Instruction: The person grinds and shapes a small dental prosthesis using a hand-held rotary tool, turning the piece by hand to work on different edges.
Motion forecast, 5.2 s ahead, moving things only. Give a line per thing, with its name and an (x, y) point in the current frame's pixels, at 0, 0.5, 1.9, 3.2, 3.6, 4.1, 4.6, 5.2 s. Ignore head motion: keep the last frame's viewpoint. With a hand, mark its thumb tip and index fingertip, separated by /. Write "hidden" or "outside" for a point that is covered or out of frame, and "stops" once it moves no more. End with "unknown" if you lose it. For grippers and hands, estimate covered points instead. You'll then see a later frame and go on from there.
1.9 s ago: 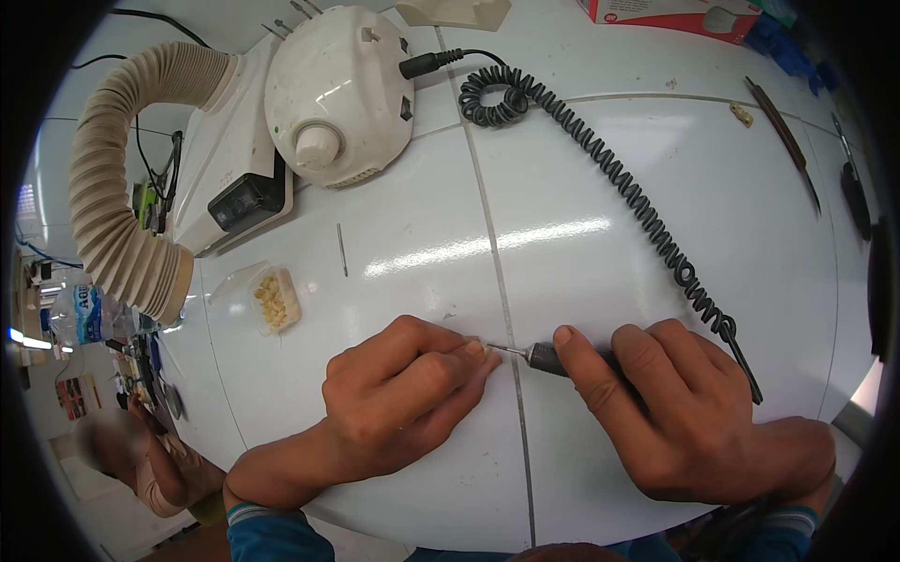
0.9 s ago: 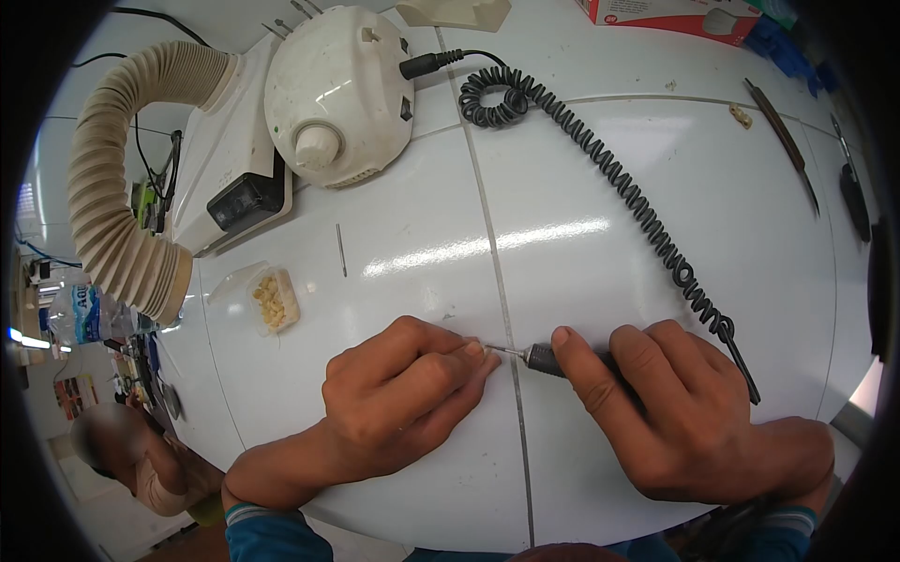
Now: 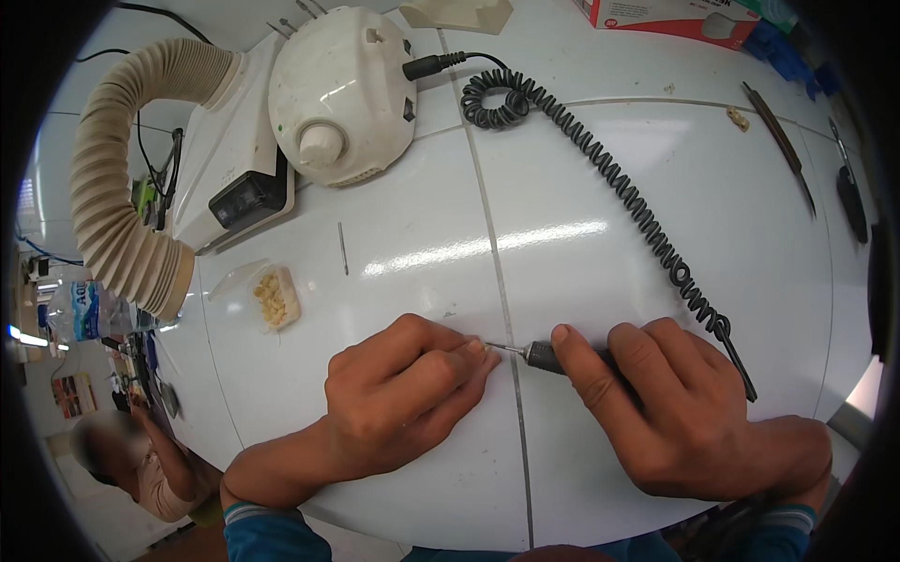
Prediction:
small ivory dental prosthesis: (485, 346) (484, 345) (485, 349) (484, 346) (478, 336) (475, 323) (486, 346) (573, 336)
dark rotary handpiece with coiled cord: (600, 358) (600, 357) (602, 359) (601, 360) (628, 348) (655, 291) (628, 337) (660, 256)
left hand: (481, 366)/(469, 359) (481, 365)/(470, 361) (480, 367)/(469, 363) (480, 368)/(473, 359) (458, 342)/(464, 327) (468, 341)/(447, 338) (479, 356)/(453, 343) (489, 371)/(505, 339)
right hand: (605, 385)/(576, 333) (603, 387)/(576, 333) (605, 389)/(575, 336) (609, 386)/(577, 336) (611, 362)/(582, 310) (621, 307)/(611, 254) (595, 351)/(586, 305) (625, 269)/(639, 234)

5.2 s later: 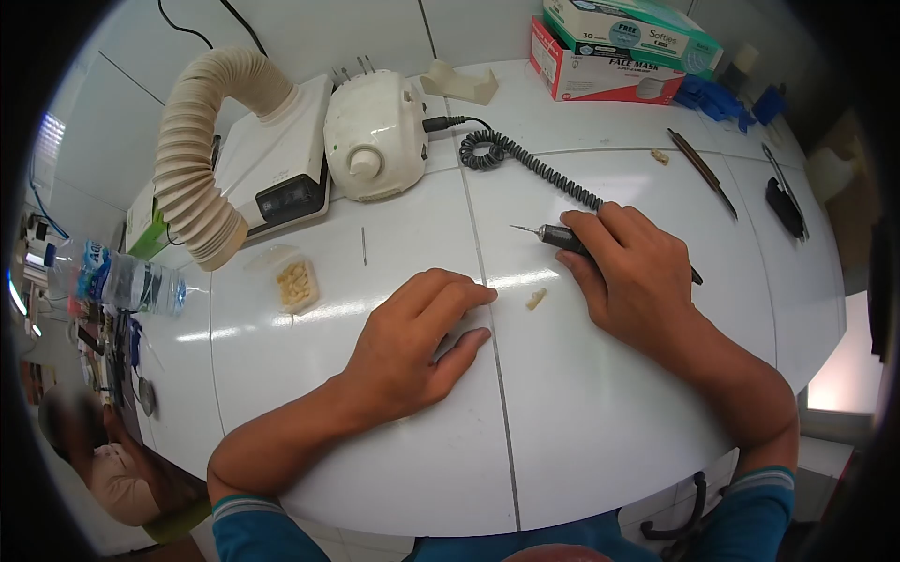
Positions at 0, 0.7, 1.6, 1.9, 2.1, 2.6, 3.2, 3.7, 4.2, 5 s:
small ivory dental prosthesis: (536, 299) hidden (468, 297) (473, 306) (478, 313) (484, 330) stops
dark rotary handpiece with coiled cord: (593, 246) (578, 249) (577, 285) (573, 307) (572, 307) (566, 316) stops
left hand: (474, 335)/(488, 298) (506, 327)/(520, 303) (476, 320)/(483, 280) (482, 325)/(485, 281) (481, 330)/(479, 298) (487, 347)/(483, 323) stops
right hand: (570, 259)/(577, 231) (551, 258)/(565, 242) (557, 304)/(556, 268) (540, 332)/(560, 297) (538, 334)/(573, 307) (536, 338)/(574, 318) stops

